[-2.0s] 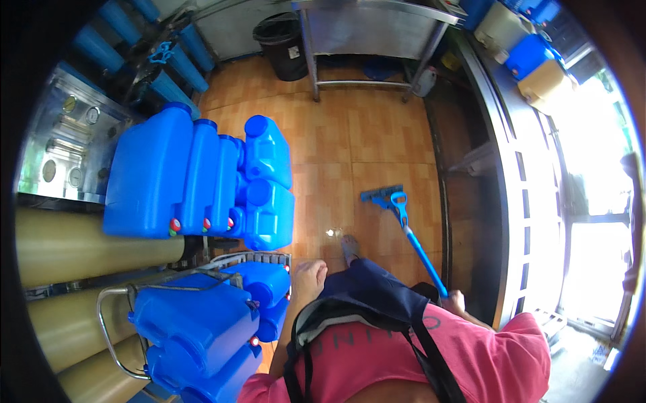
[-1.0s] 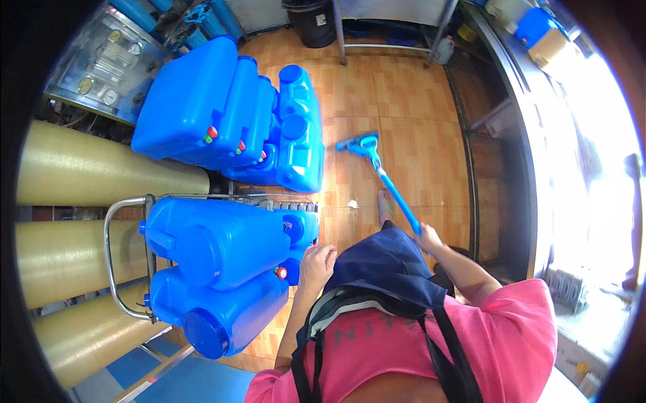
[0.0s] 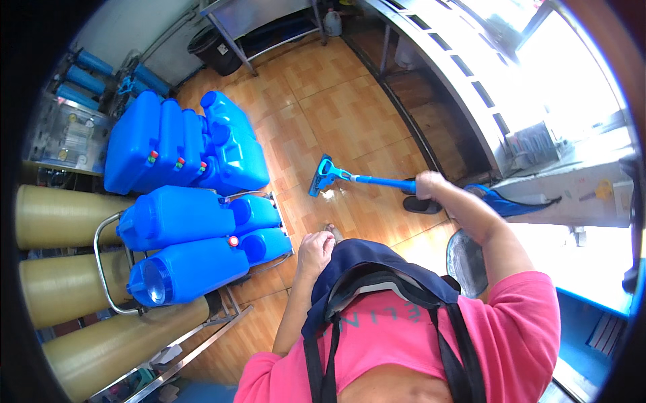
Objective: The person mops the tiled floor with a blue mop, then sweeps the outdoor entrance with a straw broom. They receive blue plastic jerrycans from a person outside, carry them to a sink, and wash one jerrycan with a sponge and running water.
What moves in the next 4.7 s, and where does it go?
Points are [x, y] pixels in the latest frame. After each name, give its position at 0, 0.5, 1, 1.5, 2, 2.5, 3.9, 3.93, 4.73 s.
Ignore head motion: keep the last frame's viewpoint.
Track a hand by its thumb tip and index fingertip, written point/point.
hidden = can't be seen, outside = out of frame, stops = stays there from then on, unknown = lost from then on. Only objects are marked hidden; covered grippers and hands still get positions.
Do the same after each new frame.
blue sponge mop: [361, 179] [408, 205] [437, 212] [565, 328] [594, 320] [583, 254] [578, 263] [578, 263] [585, 269]
left hand: [333, 240]/[331, 236] [372, 245]/[371, 239] [377, 216]/[366, 205] [495, 270]/[496, 266] [546, 280]/[544, 275] [554, 255]/[551, 252] [543, 257]/[544, 257] [543, 256]/[544, 257] [512, 277]/[504, 270]
right hand: [423, 195]/[423, 190] [442, 200]/[443, 191] [505, 211]/[498, 220] unknown

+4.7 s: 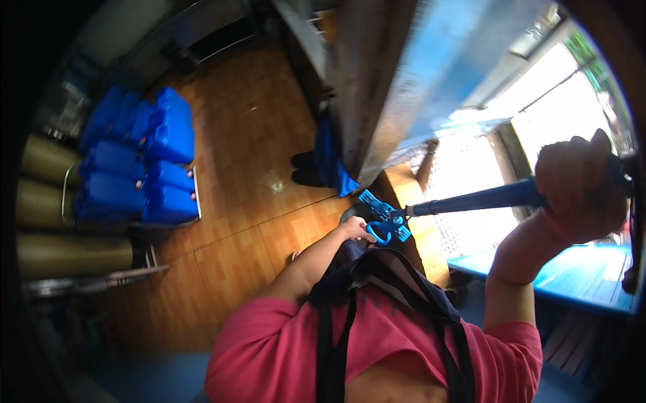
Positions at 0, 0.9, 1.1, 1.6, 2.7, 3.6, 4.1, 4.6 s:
blue sponge mop: [454, 204] [295, 219] [299, 211] [209, 238] [256, 214] [247, 213] [314, 227] [210, 174]
left hand: [374, 241]/[365, 234] [252, 294]/[249, 296] [257, 305]/[255, 307] [244, 313]/[245, 316] [239, 309]/[240, 310] [232, 293]/[230, 292] [231, 281]/[230, 280] [191, 287]/[190, 286]
right hand: [623, 208]/[588, 175] [370, 226]/[371, 223] [368, 203]/[374, 199] [240, 226]/[245, 223] [303, 197]/[309, 193] [291, 214]/[303, 215] [386, 246]/[394, 250] [233, 188]/[238, 188]

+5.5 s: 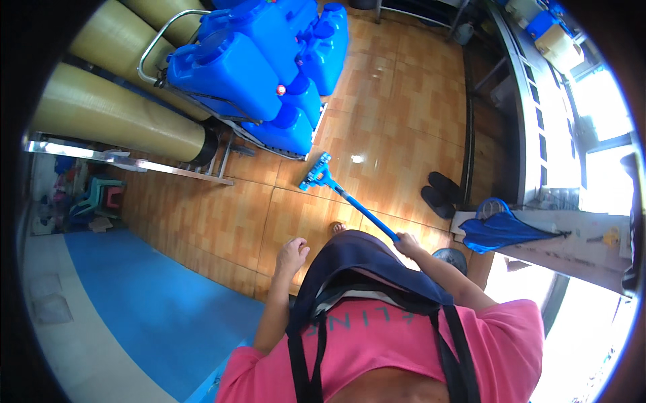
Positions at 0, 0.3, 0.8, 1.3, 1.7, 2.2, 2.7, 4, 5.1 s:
blue sponge mop: [354, 204] [394, 233] [433, 268] [378, 159] [399, 221] [411, 239] [433, 105] [424, 258] [438, 260]
left hand: [308, 248]/[304, 243] [336, 258]/[333, 251] [343, 271]/[340, 265] [303, 257]/[299, 252] [288, 223]/[286, 218] [306, 197]/[304, 191] [329, 161]/[327, 156] [335, 175]/[335, 170] [341, 165]/[341, 161]
right hand: [397, 244]/[396, 241] [432, 281]/[431, 277] [464, 329]/[464, 330] [398, 195]/[403, 202] [417, 282]/[421, 293] [419, 304]/[419, 313] [437, 135]/[440, 140] [423, 312]/[418, 318] [435, 327]/[437, 325]

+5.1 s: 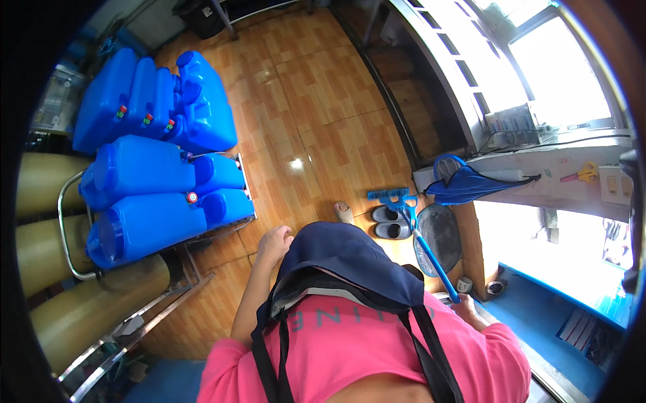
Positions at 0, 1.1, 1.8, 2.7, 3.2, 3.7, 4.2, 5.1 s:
blue sponge mop: [423, 245] [318, 125] [320, 135] [312, 112] [266, 24] [312, 58] [330, 48] [385, 133]
left hand: [291, 238]/[288, 232] [276, 227]/[273, 228] [254, 169]/[252, 169] [207, 109]/[208, 110] [219, 82]/[217, 83] [236, 58]/[235, 59] [243, 50]/[241, 51] [244, 76]/[245, 74]
right hand: [451, 303]/[453, 299] [359, 162]/[359, 158] [371, 177]/[378, 178] [358, 150]/[363, 155] [284, 41]/[286, 43] [350, 82]/[352, 85] [346, 73]/[351, 78] [392, 186]/[398, 190]

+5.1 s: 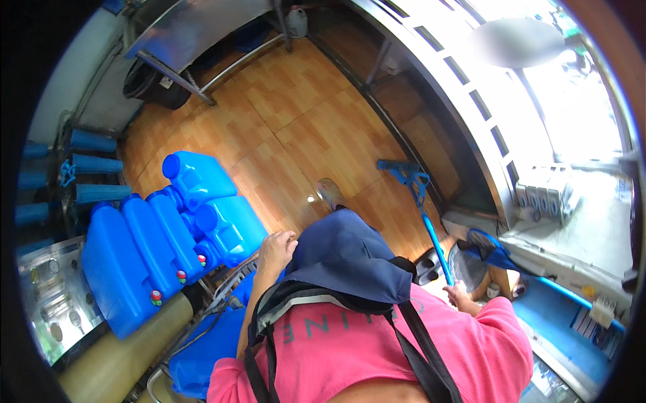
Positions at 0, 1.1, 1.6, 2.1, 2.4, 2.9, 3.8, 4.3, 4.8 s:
blue sponge mop: [429, 227] [286, 106] [244, 122] [321, 236] [325, 253] [401, 300] [393, 249] [421, 293] [439, 258]
left hand: [295, 243]/[292, 236] [282, 225]/[277, 225] [281, 257]/[277, 253] [292, 289]/[288, 284] [297, 302]/[292, 296] [344, 337]/[342, 333] [351, 372]/[348, 368] [370, 357]/[368, 353] [372, 358]/[370, 354]
right hand: [444, 285]/[449, 286] [338, 128]/[340, 126] [271, 141]/[274, 140] [375, 266]/[376, 254] [382, 281]/[382, 274] [443, 331]/[444, 324] [406, 270]/[411, 274] [431, 343]/[434, 342] [443, 292]/[445, 296]

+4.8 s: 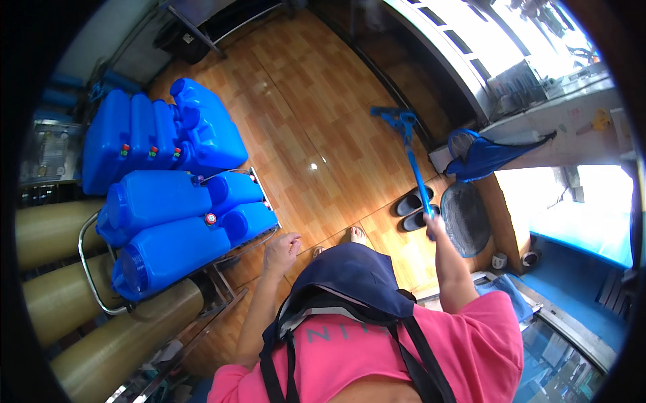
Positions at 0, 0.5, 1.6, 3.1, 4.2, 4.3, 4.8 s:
blue sponge mop: [415, 168] [413, 245] [324, 277] [355, 284] [344, 330] [364, 324] [377, 327]
left hand: [298, 243]/[297, 237] [283, 260]/[283, 254] [265, 299]/[264, 293] [318, 259]/[320, 256] [314, 318]/[318, 316] [322, 316]/[326, 313] [347, 316]/[350, 314]
right hand: [423, 214]/[428, 223] [411, 302]/[416, 303] [377, 285]/[383, 278] [337, 330]/[339, 335] [291, 351]/[289, 356] [317, 337]/[314, 342] [344, 346]/[338, 348]

